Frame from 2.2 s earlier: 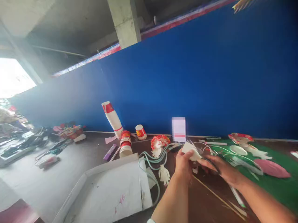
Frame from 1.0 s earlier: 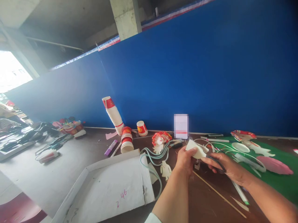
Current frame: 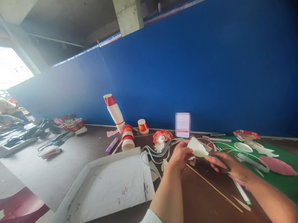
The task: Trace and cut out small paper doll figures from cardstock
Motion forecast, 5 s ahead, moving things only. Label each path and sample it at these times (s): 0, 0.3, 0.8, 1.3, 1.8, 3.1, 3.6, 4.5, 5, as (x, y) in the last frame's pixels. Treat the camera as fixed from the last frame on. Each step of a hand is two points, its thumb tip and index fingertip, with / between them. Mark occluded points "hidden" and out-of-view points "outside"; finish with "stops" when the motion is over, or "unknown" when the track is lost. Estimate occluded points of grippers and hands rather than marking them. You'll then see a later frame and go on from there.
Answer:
white paper cutout piece: (197, 147) (198, 148) (197, 149) (196, 152) (195, 144) (198, 141) (201, 141) stops
black-handled scissors: (213, 159) (214, 159) (215, 160) (214, 161) (211, 158) (217, 147) stops
left hand: (194, 151)/(193, 143) (189, 152)/(194, 144) (188, 152)/(193, 143) (191, 145)/(190, 146) (190, 143)/(184, 144) (199, 148)/(193, 149) (203, 150)/(197, 151) (199, 147)/(196, 148) (199, 147)/(195, 149)
right hand: (204, 157)/(214, 165) (206, 157)/(215, 166) (207, 157)/(216, 167) (205, 161)/(215, 169) (206, 159)/(209, 163) (206, 146)/(205, 143) (207, 147)/(207, 144) (208, 148)/(209, 143) (209, 147)/(209, 142)

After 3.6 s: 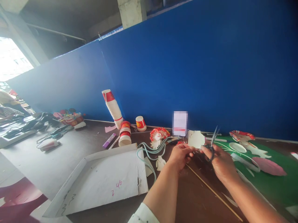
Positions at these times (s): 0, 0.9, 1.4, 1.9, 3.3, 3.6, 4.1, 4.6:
white paper cutout piece: (196, 139) (197, 140) (197, 140) (197, 140) (198, 142) (194, 142) (183, 145) (180, 144)
black-handled scissors: (211, 146) (213, 146) (213, 146) (214, 146) (211, 146) (205, 148) (204, 155) (205, 157)
left hand: (197, 148)/(192, 149) (193, 145)/(190, 146) (193, 146)/(190, 147) (194, 147)/(190, 147) (194, 145)/(190, 147) (189, 141)/(185, 144) (180, 138)/(179, 138) (177, 136)/(178, 137)
right hand: (201, 145)/(202, 142) (203, 146)/(203, 141) (203, 145)/(204, 141) (204, 145)/(204, 140) (201, 147)/(203, 142) (195, 149)/(198, 147) (198, 157)/(199, 156) (199, 161)/(200, 161)

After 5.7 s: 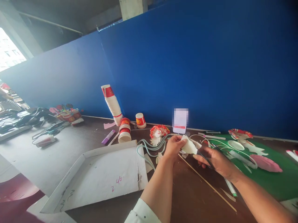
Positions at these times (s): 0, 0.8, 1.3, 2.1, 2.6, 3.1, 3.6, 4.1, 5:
white paper cutout piece: (189, 146) (194, 147) (194, 147) (191, 147) (194, 143) (196, 143) (196, 140) (195, 139) (199, 138)
black-handled scissors: (202, 153) (203, 155) (204, 156) (209, 144) (209, 145) (213, 144) (212, 145) (207, 146) (211, 145)
left hand: (188, 138)/(183, 140) (192, 140)/(185, 141) (192, 140)/(186, 142) (191, 145)/(188, 140) (201, 149)/(196, 144) (198, 147)/(193, 145) (197, 144)/(191, 144) (194, 141)/(190, 144) (198, 146)/(195, 147)
right hand: (194, 157)/(196, 156) (193, 158)/(190, 153) (194, 157)/(192, 154) (200, 143)/(199, 141) (199, 146)/(200, 140) (203, 144)/(203, 138) (201, 144)/(203, 138) (196, 147)/(198, 141) (201, 144)/(203, 142)

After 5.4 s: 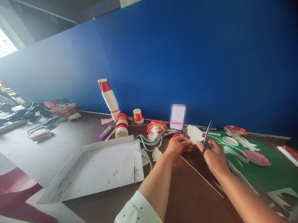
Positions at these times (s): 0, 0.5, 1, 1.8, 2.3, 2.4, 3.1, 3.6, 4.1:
white paper cutout piece: (195, 134) (194, 133) (193, 133) (194, 134) (195, 134) (194, 134) (194, 134) (193, 134) (184, 126)
black-handled scissors: (205, 141) (204, 140) (204, 140) (209, 140) (209, 141) (207, 141) (205, 141) (205, 140) (193, 146)
left hand: (194, 141)/(189, 142) (193, 139)/(189, 141) (193, 139)/(189, 141) (194, 140)/(189, 142) (193, 140)/(188, 142) (192, 139)/(187, 141) (189, 137)/(185, 138) (190, 139)/(186, 140) (183, 131)/(180, 133)
right hand: (195, 141)/(198, 137) (194, 140)/(197, 138) (195, 141)/(197, 138) (197, 139)/(200, 134) (198, 139)/(200, 134) (197, 140)/(199, 135) (195, 141)/(197, 137) (195, 140)/(197, 136) (187, 148)/(183, 143)

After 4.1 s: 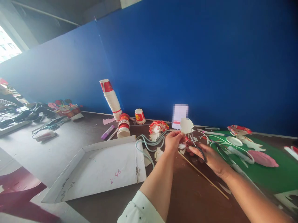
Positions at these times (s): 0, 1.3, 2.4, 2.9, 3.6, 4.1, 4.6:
left hand: (186, 131)/(182, 133) (189, 133)/(186, 135) (190, 133)/(186, 137) (191, 134)/(186, 140) stops

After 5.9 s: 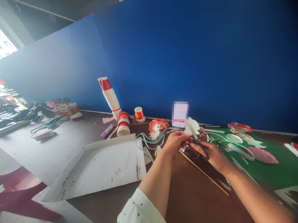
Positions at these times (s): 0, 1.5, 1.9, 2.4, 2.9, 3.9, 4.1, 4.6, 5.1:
white paper cutout piece: (191, 127) (186, 130) (188, 131) (187, 130) (188, 130) (191, 138) stops
black-handled scissors: (197, 143) (203, 152) (205, 152) (206, 152) (205, 151) (203, 153) stops
left hand: (193, 133)/(187, 137) (184, 137)/(184, 138) (186, 137)/(186, 138) (185, 137)/(184, 137) (186, 135)/(184, 138) (189, 143)/(185, 145) (188, 143)/(184, 146) (191, 141)/(189, 143) (190, 142)/(188, 143)
right hand: (191, 145)/(190, 148) (192, 156)/(199, 153) (197, 156)/(197, 147) (201, 158)/(204, 157) (201, 156)/(203, 157) (200, 158)/(198, 155) (199, 159)/(198, 156) (199, 158)/(200, 157) (198, 156)/(198, 157)

